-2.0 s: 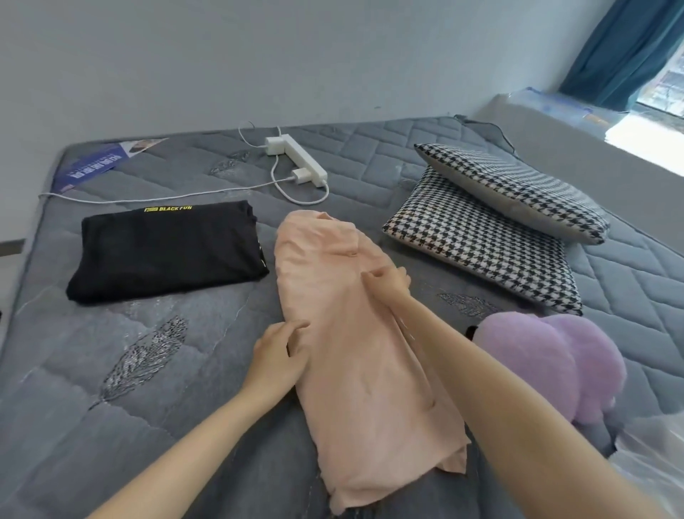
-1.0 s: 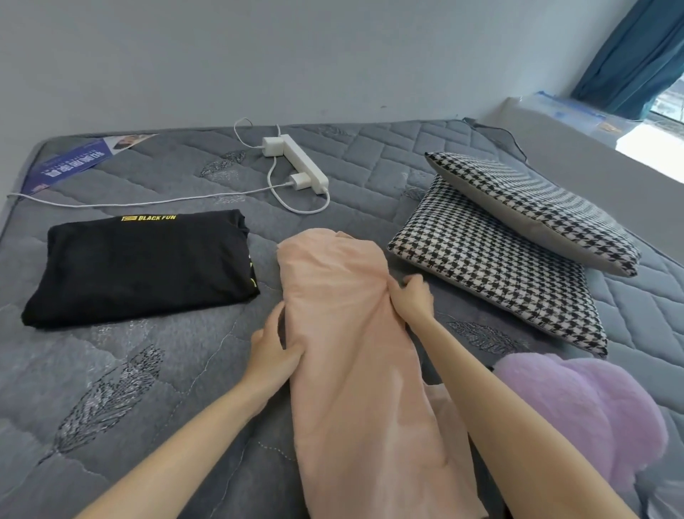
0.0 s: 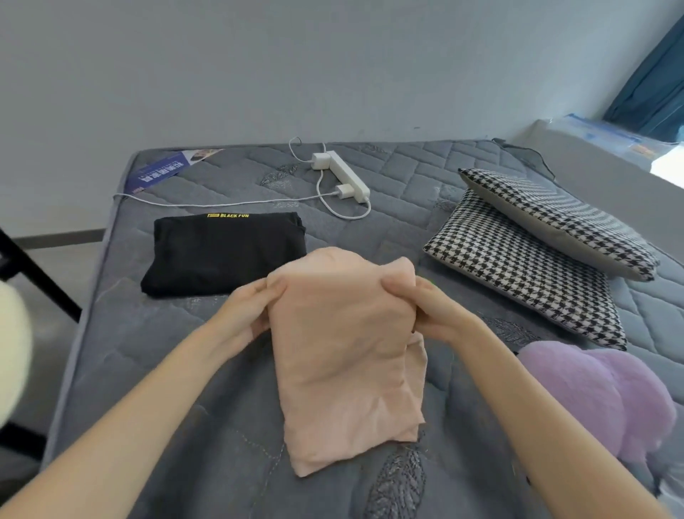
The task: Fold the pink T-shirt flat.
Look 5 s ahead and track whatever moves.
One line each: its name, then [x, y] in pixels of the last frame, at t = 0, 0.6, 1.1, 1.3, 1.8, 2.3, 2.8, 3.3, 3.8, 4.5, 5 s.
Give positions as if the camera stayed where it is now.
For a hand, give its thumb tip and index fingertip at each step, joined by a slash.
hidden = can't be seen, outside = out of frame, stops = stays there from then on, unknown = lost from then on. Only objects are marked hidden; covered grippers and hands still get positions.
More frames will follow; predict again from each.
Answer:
pink T-shirt: [344, 348] [234, 194] [257, 400] [260, 406] [253, 406] [236, 384] [237, 384] [242, 379] [244, 381] [237, 310] [234, 242]
left hand: [286, 279]/[296, 281] [78, 91]/[56, 27] [189, 344]/[170, 312] [198, 387]/[172, 364] [183, 376]/[178, 367] [164, 387]/[155, 397] [171, 378]/[158, 389] [180, 383]/[168, 380] [180, 351]/[162, 363] [159, 291]/[154, 293] [226, 259]/[208, 271]
right hand: [382, 280]/[371, 278] [342, 76]/[369, 127] [295, 314]/[291, 319] [304, 342]/[315, 338] [286, 363]/[303, 325] [290, 359]/[306, 350] [276, 373]/[292, 363] [294, 370]/[303, 370] [269, 345]/[301, 337] [241, 239]/[249, 254] [216, 195]/[210, 173]

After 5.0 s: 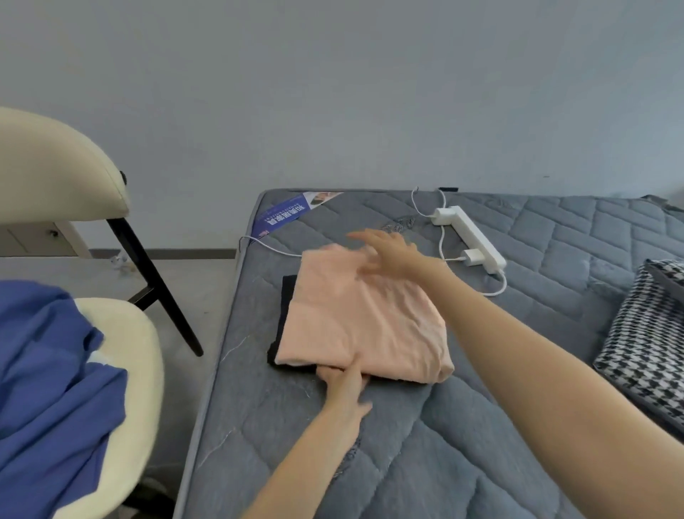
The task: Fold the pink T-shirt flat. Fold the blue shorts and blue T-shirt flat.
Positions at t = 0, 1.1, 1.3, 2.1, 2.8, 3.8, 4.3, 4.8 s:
pink T-shirt: [361, 318] [362, 321] [360, 313] [338, 324] stops
blue shorts: [56, 391] [56, 391] [56, 391] [56, 391] [56, 391] [56, 391] [56, 391] [19, 346]
left hand: [363, 352]/[336, 354] [301, 297]/[297, 303] [292, 287]/[292, 296] [342, 309]/[337, 282] [285, 327]/[278, 299] outside outside outside
right hand: [356, 270]/[351, 243] [417, 301]/[419, 294] [415, 285]/[414, 275] [374, 307]/[376, 284] [374, 306]/[372, 293] outside outside outside

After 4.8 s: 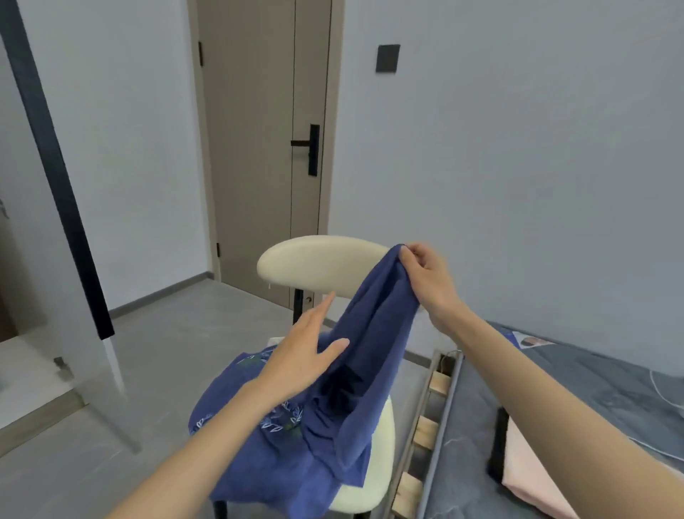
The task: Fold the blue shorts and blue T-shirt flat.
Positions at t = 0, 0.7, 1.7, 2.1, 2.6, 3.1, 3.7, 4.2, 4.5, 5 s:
blue shorts: [363, 369] [458, 387] [312, 401] [289, 384] [215, 363] [159, 403] [95, 419] outside outside outside
left hand: [349, 337]/[333, 287] [438, 331]/[437, 316] [276, 214]/[281, 231] [186, 162]/[196, 169] outside outside outside unknown
right hand: [400, 247]/[390, 254] [489, 187]/[477, 205] [341, 248]/[333, 272] [241, 323]/[259, 334] [112, 193]/[112, 205] outside/[1, 275] outside outside outside outside

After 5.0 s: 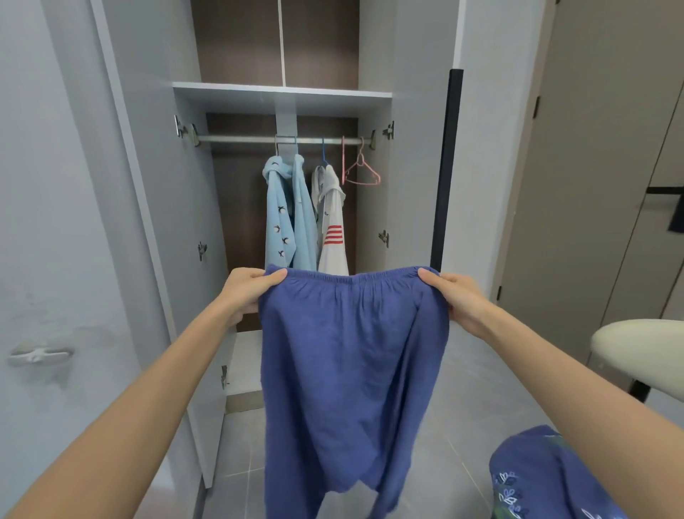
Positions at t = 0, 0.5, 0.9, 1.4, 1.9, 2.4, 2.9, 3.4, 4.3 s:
blue shorts: [347, 380] [369, 399] [378, 410] [375, 395] [396, 411] [381, 392] [358, 389] [375, 386] [457, 326]
left hand: [287, 269]/[283, 281] [343, 278]/[345, 290] [363, 286]/[366, 301] [371, 289]/[383, 300] [373, 287]/[381, 299] [355, 261]/[371, 254] [318, 252]/[326, 264] [330, 255]/[339, 264] [440, 242]/[440, 253]
right hand: [416, 271]/[414, 285] [377, 275]/[379, 295] [371, 296]/[374, 305] [381, 306]/[382, 293] [384, 325]/[389, 295] [397, 294]/[372, 307] [391, 256]/[392, 259] [402, 263]/[403, 260] [495, 250]/[495, 246]

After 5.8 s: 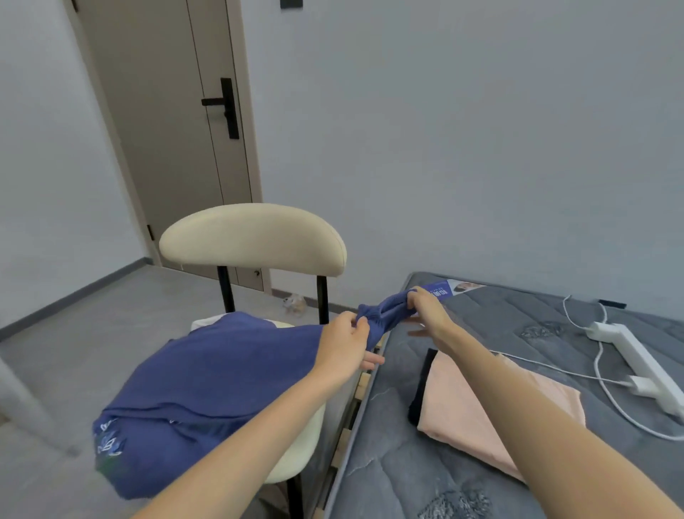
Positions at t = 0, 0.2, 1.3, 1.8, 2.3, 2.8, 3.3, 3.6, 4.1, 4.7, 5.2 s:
blue shorts: [246, 369] [239, 371] [217, 367] [228, 383] [228, 388] [228, 385] [228, 383] [236, 377] [265, 386] [222, 383] [209, 376]
left hand: [364, 316]/[367, 323] [364, 333]/[365, 334] [239, 392]/[227, 394] [299, 469]/[292, 405] [293, 460]/[301, 417] [289, 444]/[306, 415] [290, 439]/[305, 412] [305, 417]/[320, 390] [371, 432]/[386, 406] [283, 410]/[290, 385] [194, 418]/[197, 413]
right hand: [411, 304]/[406, 302] [410, 319]/[407, 316] [291, 353]/[282, 338] [319, 380]/[320, 390] [330, 359]/[330, 354] [323, 364]/[326, 371] [323, 364]/[326, 371] [341, 333]/[339, 341] [397, 338]/[395, 345] [335, 329]/[333, 331] [259, 322]/[259, 320]

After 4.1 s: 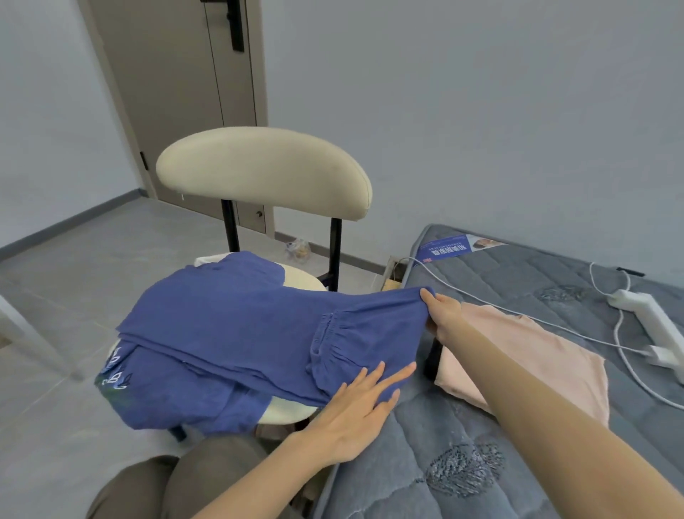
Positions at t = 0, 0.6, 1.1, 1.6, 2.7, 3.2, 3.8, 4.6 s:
blue shorts: [283, 332] [235, 326] [217, 316] [227, 309] [239, 319] [239, 324] [257, 324] [246, 322]
left hand: [401, 389]/[420, 362] [301, 357]/[309, 332] [202, 358]/[206, 353] [244, 337]/[235, 309] [295, 394]/[283, 338] [282, 379]/[277, 344] [303, 385]/[306, 351] [232, 345]/[257, 345]
right hand: [421, 290]/[416, 298] [354, 276]/[353, 278] [270, 264]/[269, 261] [319, 281]/[315, 275] [343, 317]/[341, 322] [329, 312]/[325, 313] [362, 305]/[358, 295] [328, 274]/[319, 264]

